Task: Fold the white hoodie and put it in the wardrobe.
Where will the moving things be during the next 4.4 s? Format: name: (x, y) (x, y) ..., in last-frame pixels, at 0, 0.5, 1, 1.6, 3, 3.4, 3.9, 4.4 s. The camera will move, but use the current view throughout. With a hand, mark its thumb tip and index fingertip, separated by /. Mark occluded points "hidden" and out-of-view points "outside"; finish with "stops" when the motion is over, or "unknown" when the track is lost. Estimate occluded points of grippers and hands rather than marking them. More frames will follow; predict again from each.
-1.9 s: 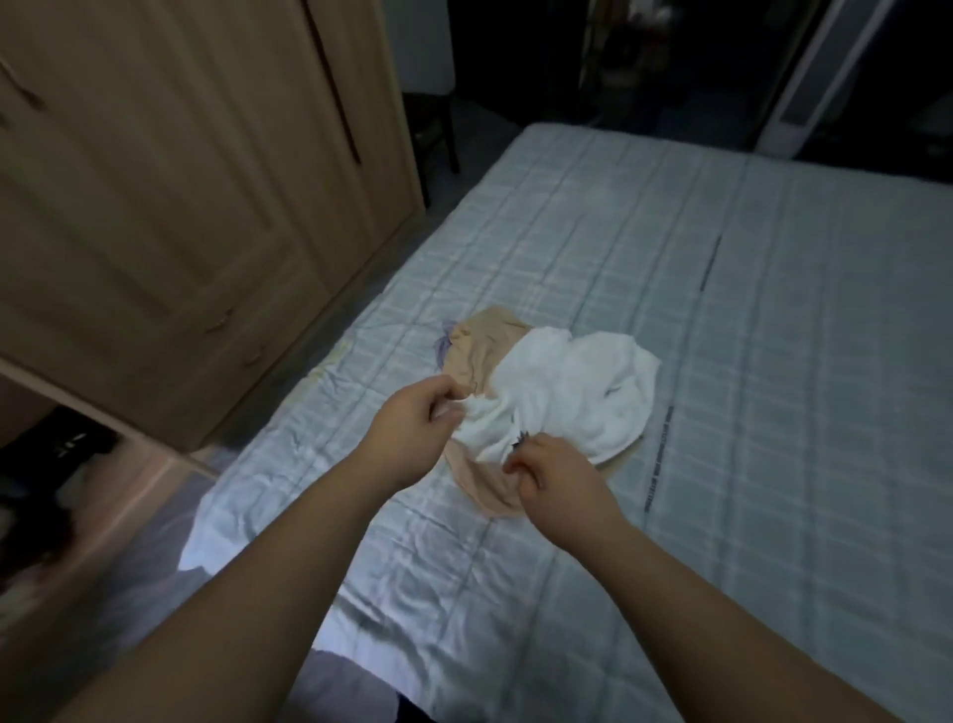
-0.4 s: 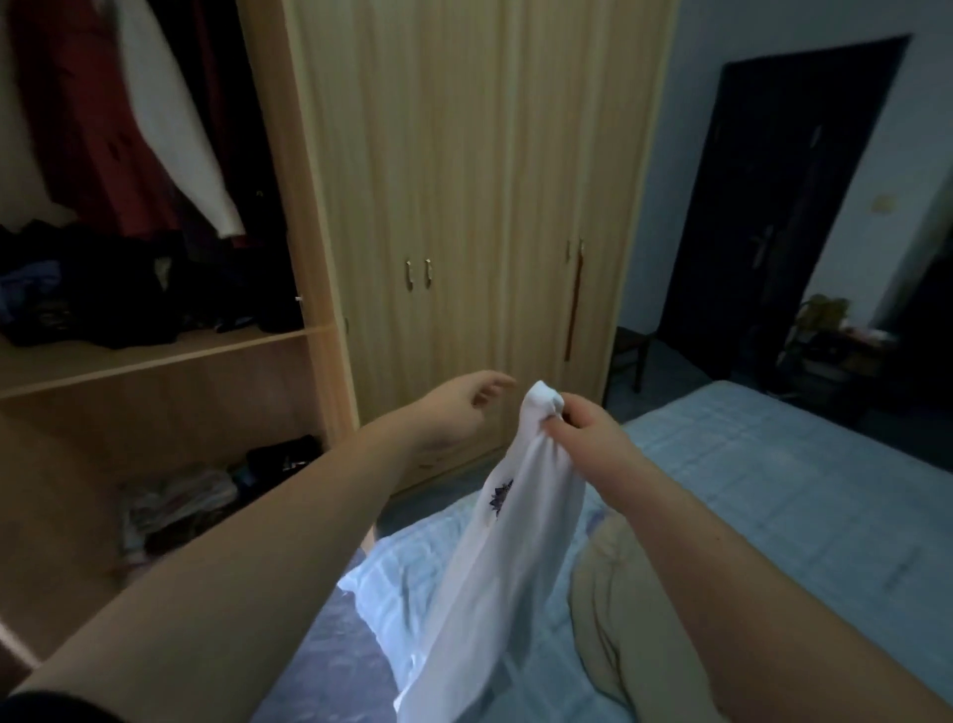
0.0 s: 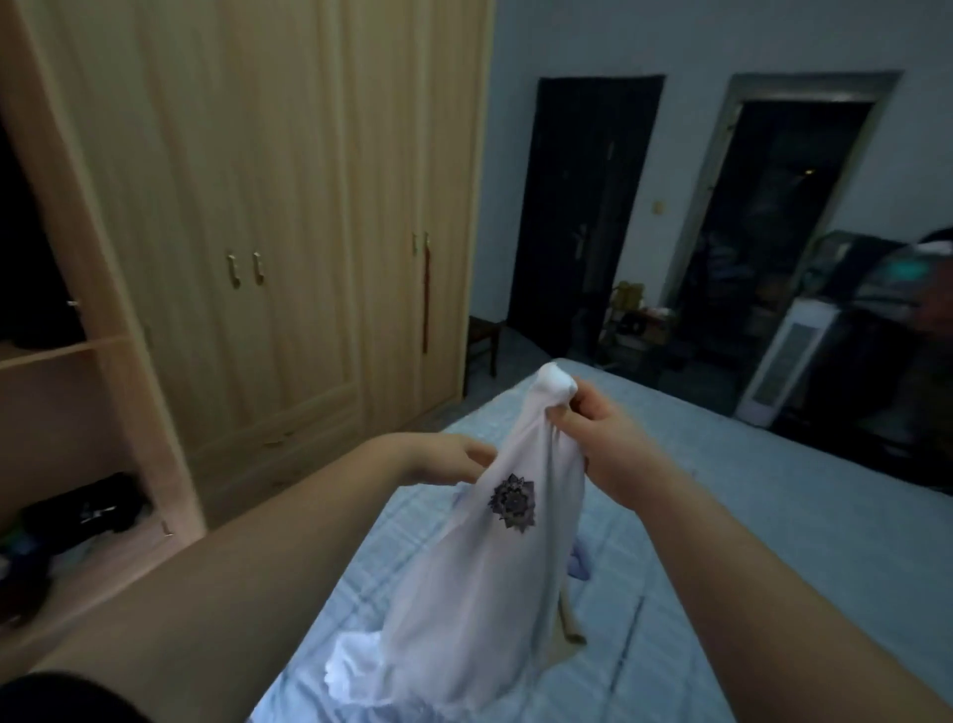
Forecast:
white sweatshirt with mandala print: (484, 574) (632, 565) (638, 600) (701, 621) outside outside outside outside
left hand: (497, 487)/(508, 481) (568, 421)/(553, 419) (545, 444)/(528, 450) (611, 574)/(612, 525) (574, 413)/(545, 433) (570, 560)/(559, 546) (594, 544)/(577, 554) (661, 536)/(642, 538)
right hand: (542, 403)/(534, 385) (741, 422)/(728, 414) (739, 473)/(732, 470) (778, 514)/(764, 500) outside outside outside outside

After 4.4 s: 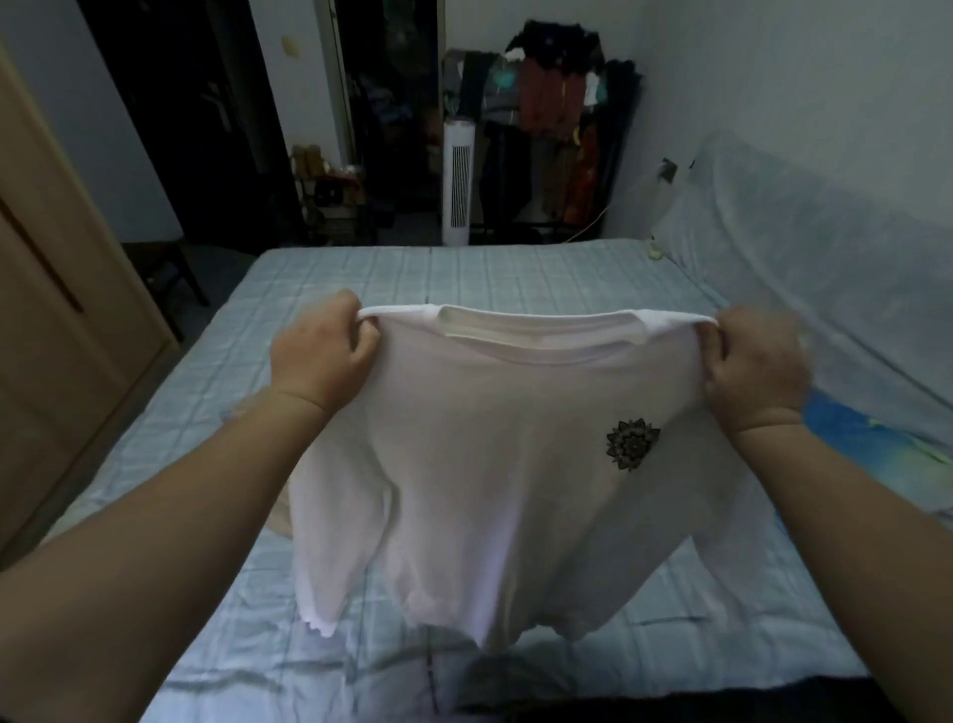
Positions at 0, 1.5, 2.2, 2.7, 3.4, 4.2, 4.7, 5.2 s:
white sweatshirt with mandala print: (529, 470) (515, 460) (511, 468) (511, 468) (511, 476) (519, 469) (521, 473) (567, 454)
left hand: (364, 319)/(351, 329) (457, 393)/(450, 386) (439, 569)/(418, 567) (415, 577)/(411, 569) (456, 605)/(454, 576) (479, 557)/(489, 547) (617, 497)/(627, 484) (682, 496)/(682, 481)
right hand: (711, 320)/(726, 345) (558, 395)/(565, 389) (570, 570)/(599, 579) (606, 572)/(598, 564) (604, 603)/(592, 583) (632, 590)/(622, 579) (750, 548)/(750, 536) (774, 539)/(773, 546)

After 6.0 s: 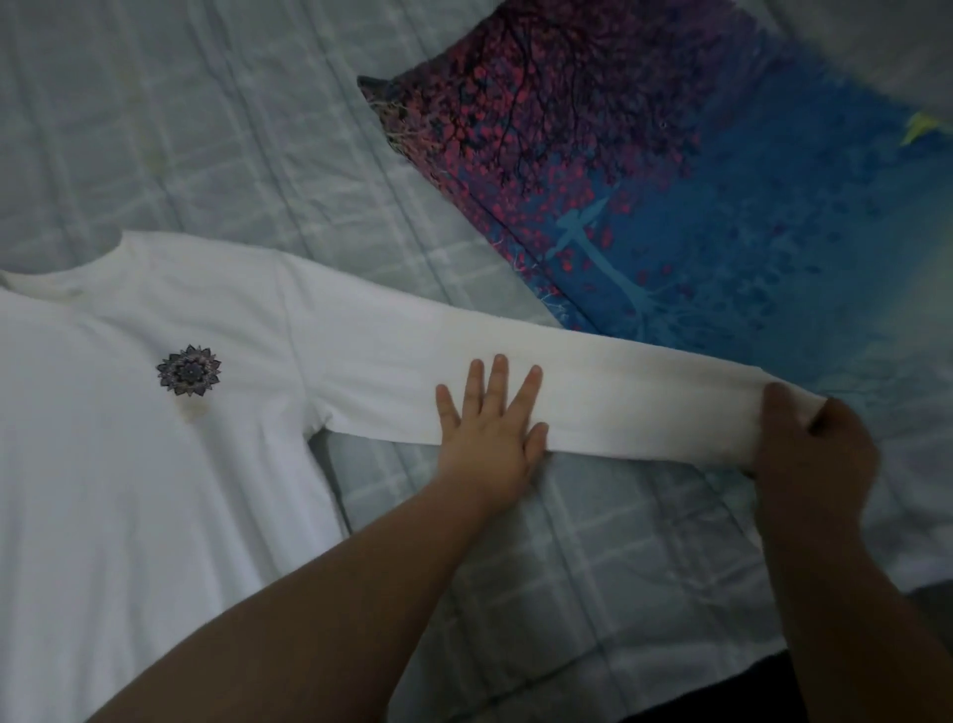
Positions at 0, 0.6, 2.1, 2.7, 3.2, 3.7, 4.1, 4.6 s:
white sweatshirt with mandala print: (141, 499) outside outside outside outside outside outside (73, 550)
left hand: (541, 419)/(531, 365) (23, 455)/(5, 381) outside outside outside outside outside (232, 416)/(234, 395)
right hand: (779, 381)/(776, 402) outside/(18, 326) outside outside outside outside (87, 497)/(99, 416) (202, 505)/(225, 429)

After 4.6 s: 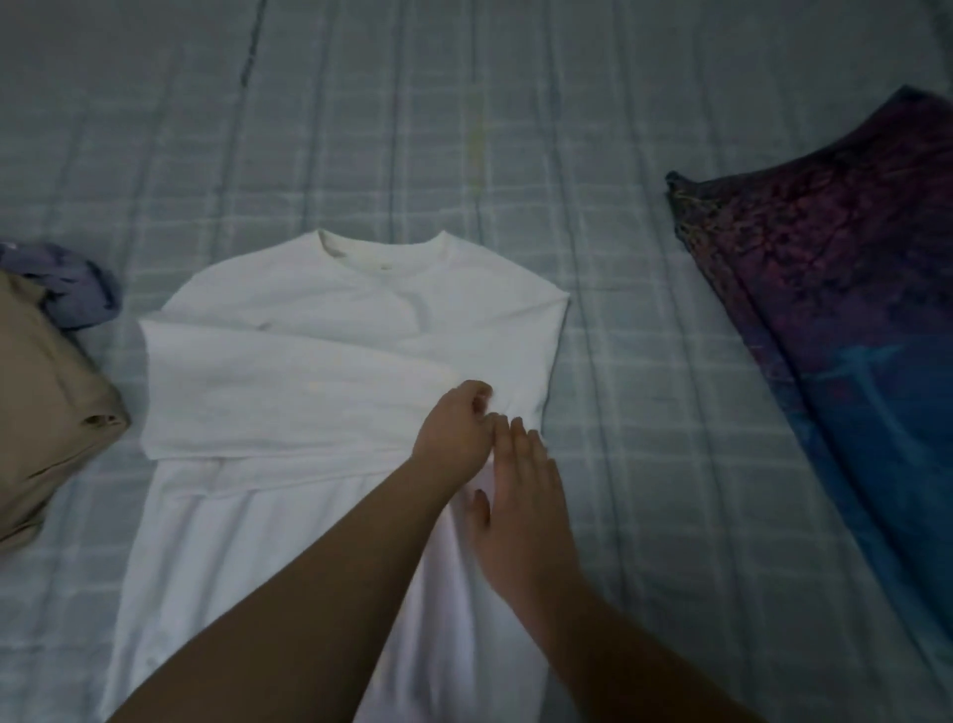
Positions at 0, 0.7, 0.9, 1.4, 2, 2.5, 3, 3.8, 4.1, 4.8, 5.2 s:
white sweatshirt with mandala print: (350, 477) (330, 502) (332, 496) (260, 577) outside (185, 556) (347, 445) (336, 443) (348, 452) (334, 455) (349, 446)
left hand: (490, 412)/(490, 394) outside/(88, 704) (130, 720)/(107, 711) outside outside outside (195, 351)/(190, 338) (239, 442)/(241, 392) (257, 545)/(253, 484) (402, 460)/(420, 419) (580, 402)/(540, 365)
right hand: (477, 484)/(504, 423) outside/(534, 676) outside outside outside (444, 462)/(496, 444) (505, 328)/(514, 360) (440, 427)/(456, 379) (428, 535)/(447, 480) (541, 526)/(587, 511) (526, 533)/(543, 528)

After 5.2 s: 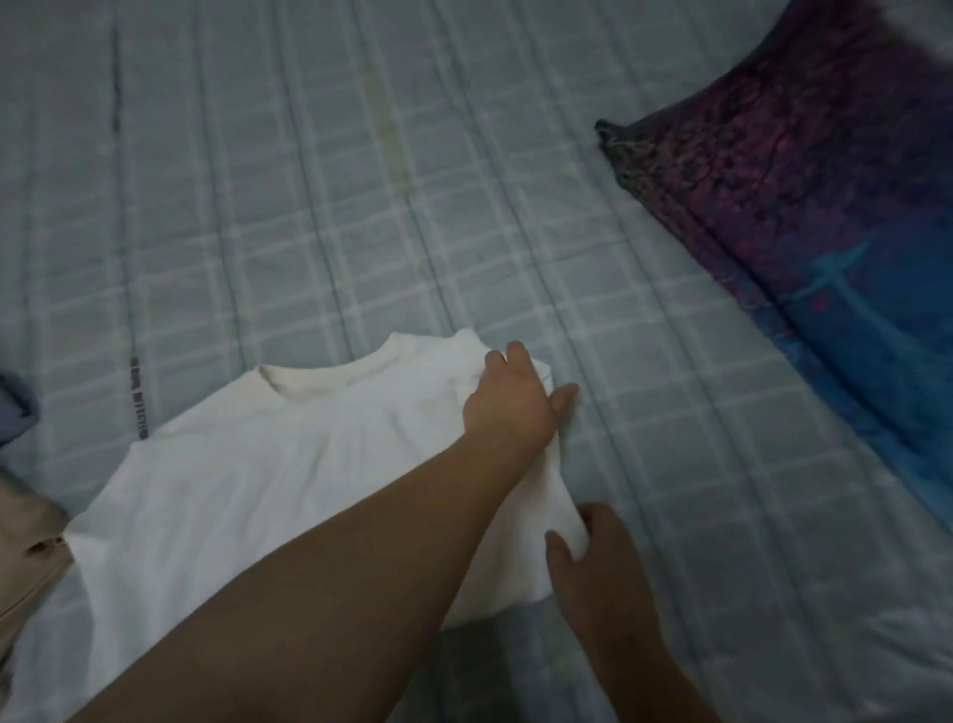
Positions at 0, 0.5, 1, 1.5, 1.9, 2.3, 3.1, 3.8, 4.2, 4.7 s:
white sweatshirt with mandala print: (335, 499) (291, 514) (115, 573) (106, 575) (199, 547) (161, 560) (166, 557) (165, 569) (196, 555) (154, 576)
left hand: (568, 384)/(517, 356) (445, 358)/(427, 326) (36, 494)/(35, 467) (30, 568)/(58, 510) (184, 612)/(182, 551) (138, 560)/(111, 498) (154, 550)/(134, 488) (58, 655)/(47, 636) (97, 591)/(116, 592) (91, 585)/(62, 533)
right hand: (548, 538)/(564, 526) (478, 581)/(503, 564) outside (68, 693)/(72, 662) (234, 590)/(247, 524) (195, 522)/(204, 456) (217, 515)/(212, 448) (143, 646)/(135, 563) (153, 605)/(169, 533) (197, 602)/(210, 526)

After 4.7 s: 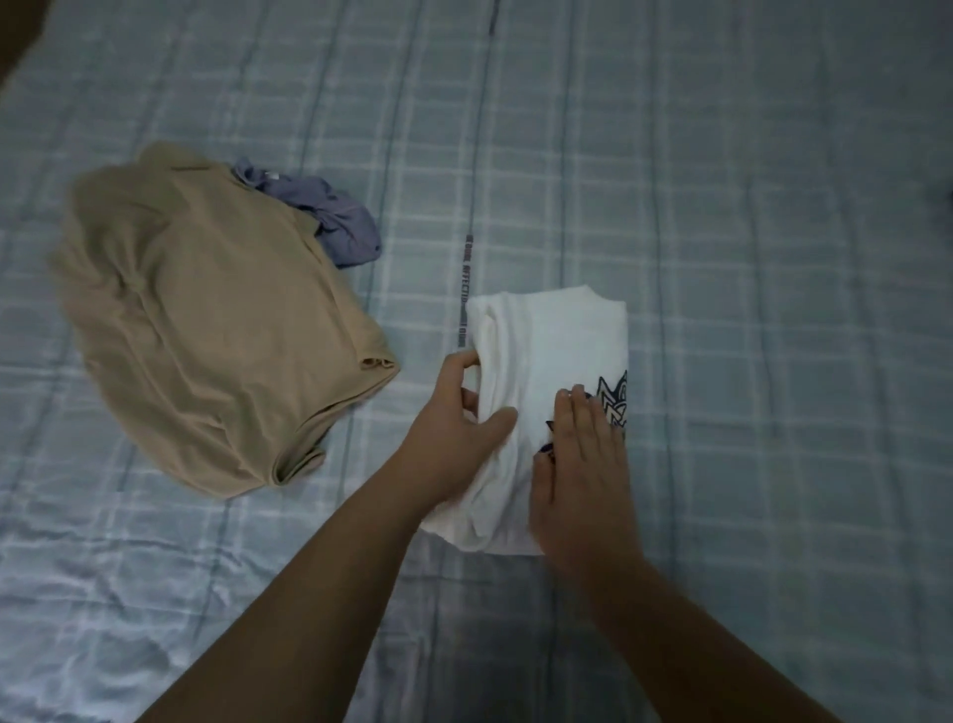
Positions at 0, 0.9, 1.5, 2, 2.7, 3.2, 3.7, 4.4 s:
white sweatshirt with mandala print: (536, 417) (595, 415) (582, 418) (586, 418) (585, 420) (598, 407) (227, 616) hidden
left hand: (512, 403)/(490, 354) (579, 436)/(588, 426) (541, 483)/(527, 436) (579, 512)/(571, 450) (580, 588)/(582, 523) (573, 532)/(570, 426) (6, 587)/(52, 523) unknown
right hand: (548, 453)/(567, 398) (591, 483)/(602, 420) (598, 509)/(592, 456) (601, 498)/(599, 450) (596, 497)/(651, 445) (590, 412)/(596, 371) (441, 500)/(428, 511) unknown

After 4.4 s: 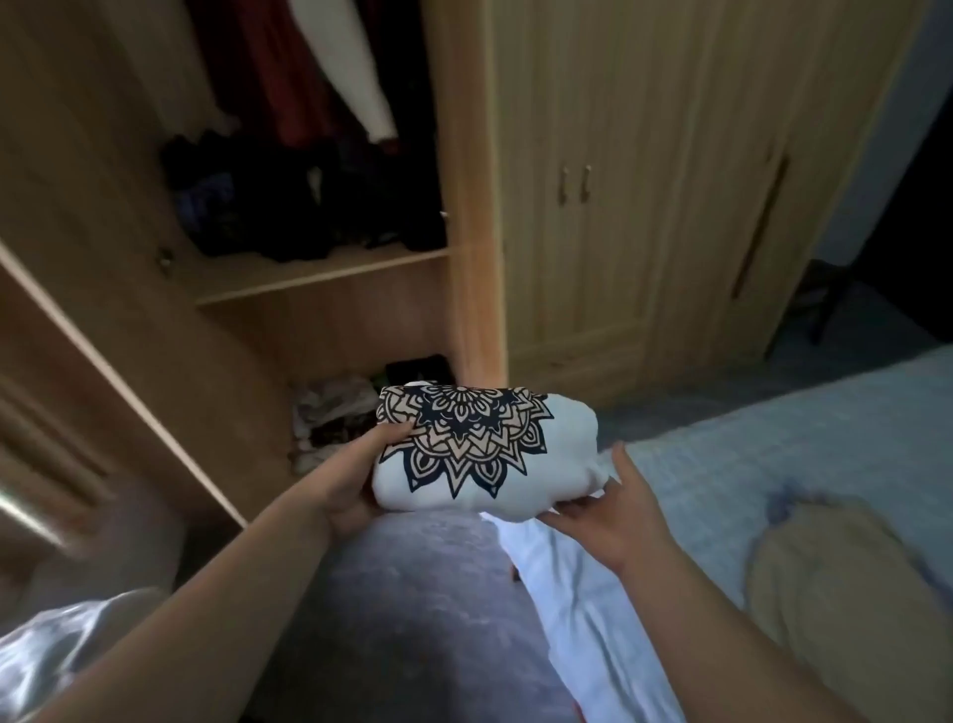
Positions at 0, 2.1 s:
white sweatshirt with mandala print: (484, 450) (286, 244)
left hand: (414, 430)/(439, 437) (236, 230)/(240, 249)
right hand: (607, 441)/(560, 453) (323, 231)/(326, 235)

